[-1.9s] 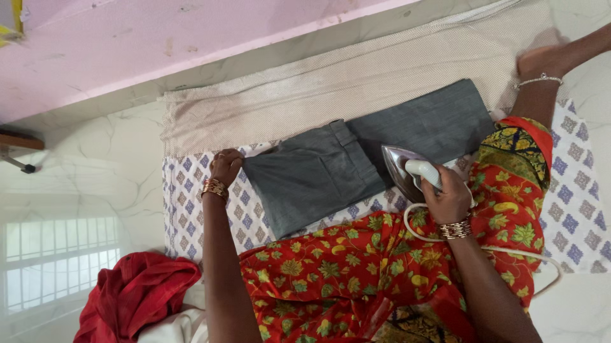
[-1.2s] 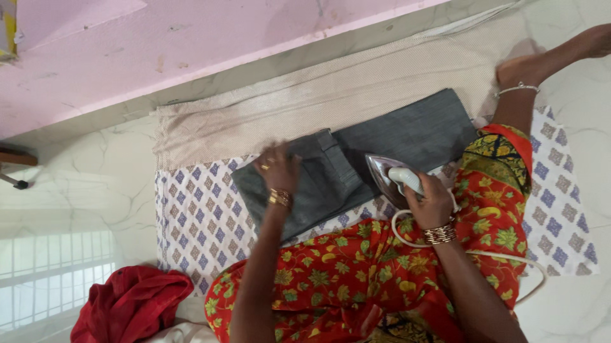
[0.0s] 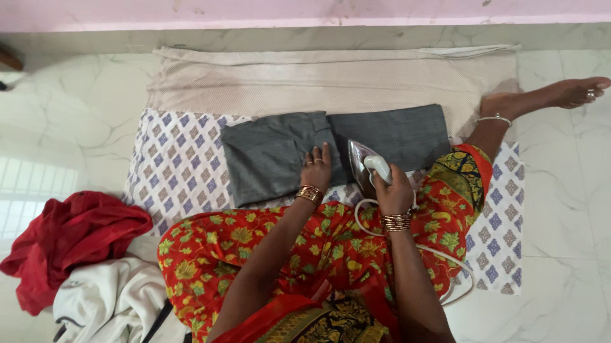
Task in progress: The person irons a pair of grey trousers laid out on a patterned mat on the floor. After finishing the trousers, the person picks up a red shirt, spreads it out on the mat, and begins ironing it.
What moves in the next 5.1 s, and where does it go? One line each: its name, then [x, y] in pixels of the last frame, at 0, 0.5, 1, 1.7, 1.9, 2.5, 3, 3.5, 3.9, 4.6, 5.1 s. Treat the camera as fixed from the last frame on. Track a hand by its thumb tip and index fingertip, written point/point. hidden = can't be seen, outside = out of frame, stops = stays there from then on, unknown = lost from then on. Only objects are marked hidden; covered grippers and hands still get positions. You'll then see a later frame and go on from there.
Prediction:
white and silver iron: [369, 168] [369, 158] [275, 158] [266, 155] [267, 155] [269, 159] [273, 146] [284, 149] [288, 153] [300, 150] [296, 130]
white iron power cord: [426, 249] [424, 242] [395, 231] [381, 221] [377, 220] [365, 219] [374, 222] [374, 226] [372, 225] [386, 226] [389, 224]
left hand: [322, 163]/[324, 143] [281, 180]/[247, 156] [237, 172]/[223, 171] [240, 187]/[230, 173] [238, 178]/[232, 166] [251, 150]/[239, 127] [250, 150]/[238, 127] [251, 150]/[237, 127] [251, 150]/[237, 126] [252, 146]/[238, 125] [252, 144]/[237, 123]
right hand: [376, 172]/[389, 164] [374, 163]/[387, 152] [277, 161]/[276, 147] [250, 153]/[261, 143] [249, 151]/[261, 144] [256, 150]/[270, 147] [261, 138]/[276, 132] [272, 136]/[286, 134] [276, 140]/[290, 139] [292, 138]/[303, 138] [290, 109]/[299, 115]

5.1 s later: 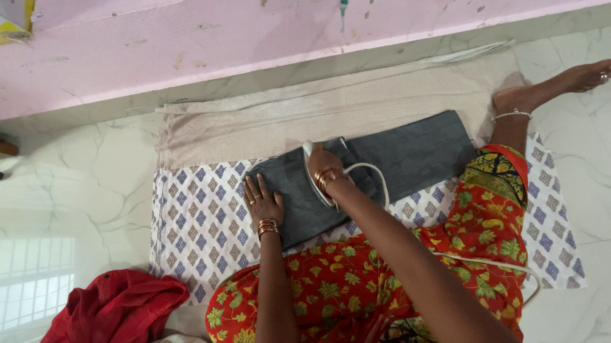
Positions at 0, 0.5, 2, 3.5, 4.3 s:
white and silver iron: [321, 171] [344, 181] [389, 170] [460, 151] [451, 158]
white iron power cord: [444, 254] [476, 262] [499, 269] [455, 262] [458, 264]
left hand: [275, 191]/[257, 173] [276, 192]/[258, 174] [342, 189]/[326, 171] [342, 190]/[326, 172] [368, 206]/[357, 179]
right hand: [312, 150]/[321, 154] [334, 171]/[343, 167] [383, 162]/[392, 158] [464, 134]/[481, 138] [453, 155]/[465, 156]

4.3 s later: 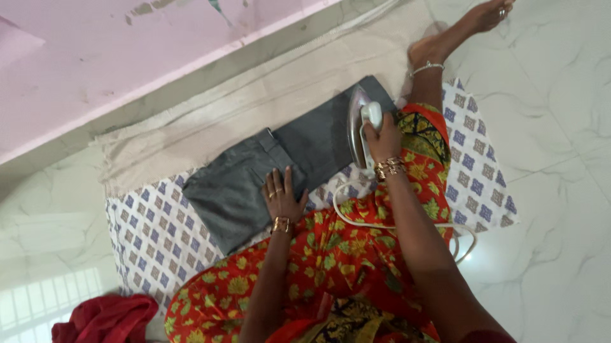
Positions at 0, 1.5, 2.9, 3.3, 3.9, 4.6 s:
grey trousers: [289, 163] [300, 169] [255, 192] [256, 193] [248, 188] [248, 188]
white and silver iron: [366, 126] [367, 129] [375, 117] [364, 125] [304, 153] [265, 180]
white iron power cord: [391, 227] [398, 233] [398, 224] [397, 228] [382, 220] [352, 221]
left hand: [304, 190]/[286, 167] [352, 203]/[344, 182] [271, 210]/[239, 217] [259, 221]/[225, 231] [269, 218]/[237, 206] [239, 199]/[214, 190]
right hand: [366, 123]/[379, 119] [364, 125]/[377, 123] [378, 112]/[389, 109] [363, 122]/[375, 118] [304, 159]/[310, 146] [256, 185]/[261, 171]

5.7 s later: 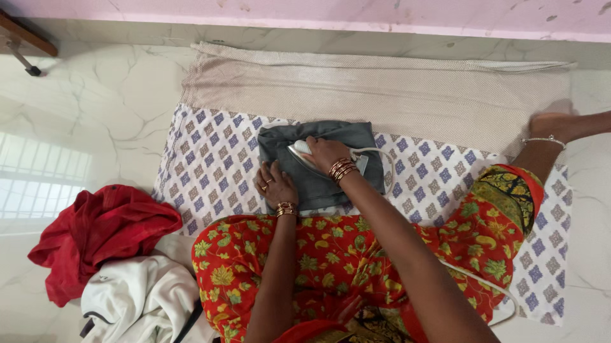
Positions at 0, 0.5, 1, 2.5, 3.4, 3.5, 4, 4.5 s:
white and silver iron: [318, 158] [316, 162] [318, 166] [370, 157] [387, 157] [388, 160] [403, 183] [347, 174]
white iron power cord: [446, 264] [450, 266] [462, 273] [471, 282] [482, 288] [481, 287] [441, 269] [490, 290]
left hand: [284, 171]/[274, 160] [282, 176]/[268, 161] [286, 163]/[278, 145] [297, 166]/[286, 148] [298, 166]/[287, 148] [298, 167]/[288, 148] [298, 166]/[288, 147] [290, 163]/[286, 148]
right hand: [303, 156]/[313, 146] [300, 160]/[311, 149] [304, 169]/[313, 157] [369, 139]/[384, 141] [388, 139]/[403, 141] [388, 140]/[404, 142] [401, 174]/[418, 174] [341, 178]/[340, 167]

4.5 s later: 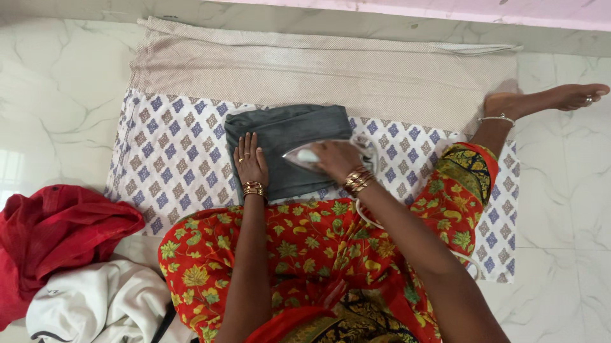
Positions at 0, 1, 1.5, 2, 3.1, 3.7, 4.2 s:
white and silver iron: [318, 156] [297, 175] [317, 176] [348, 162] [409, 154] [443, 92] [429, 120]
white iron power cord: [453, 253] [450, 248] [458, 257] [437, 249] [414, 247] [425, 226] [412, 240]
left hand: [258, 148]/[254, 133] [255, 145]/[257, 133] [255, 154]/[256, 134] [289, 148]/[277, 129] [290, 152]/[276, 133] stops
right hand: [312, 160]/[310, 149] [287, 183]/[289, 168] [309, 183]/[316, 170] [343, 155]/[359, 152] [413, 141]/[426, 146] [443, 105]/[450, 102] [424, 137]/[434, 133]

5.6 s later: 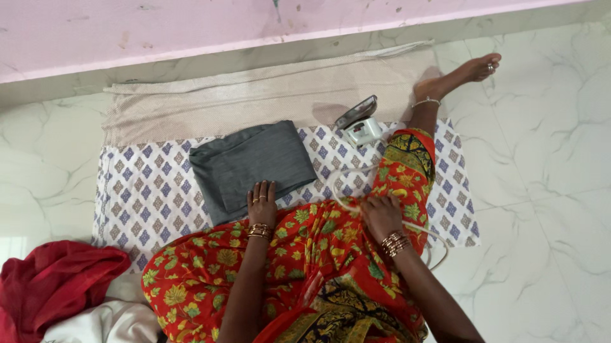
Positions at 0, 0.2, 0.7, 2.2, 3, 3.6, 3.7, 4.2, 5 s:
grey trousers: [252, 170] [252, 170] [252, 170] [252, 170] [250, 165] [166, 164] [124, 162] [236, 165] [239, 165]
white iron power cord: [401, 222] [408, 197] [462, 205] [445, 210] stops
left hand: [270, 199]/[272, 182] [270, 200]/[272, 182] [269, 201]/[272, 182] [232, 202]/[230, 194] [222, 186]/[231, 189] [123, 153]/[135, 148] [106, 149]/[109, 149] [272, 183]/[280, 160] [291, 175]/[294, 162]
right hand: [362, 210]/[363, 206] [388, 196]/[390, 190] [482, 215]/[479, 204] [289, 208]/[290, 200] [285, 207]/[288, 192] [294, 199]/[282, 184] [295, 198]/[286, 183] [300, 198]/[295, 187] [311, 186]/[310, 182]

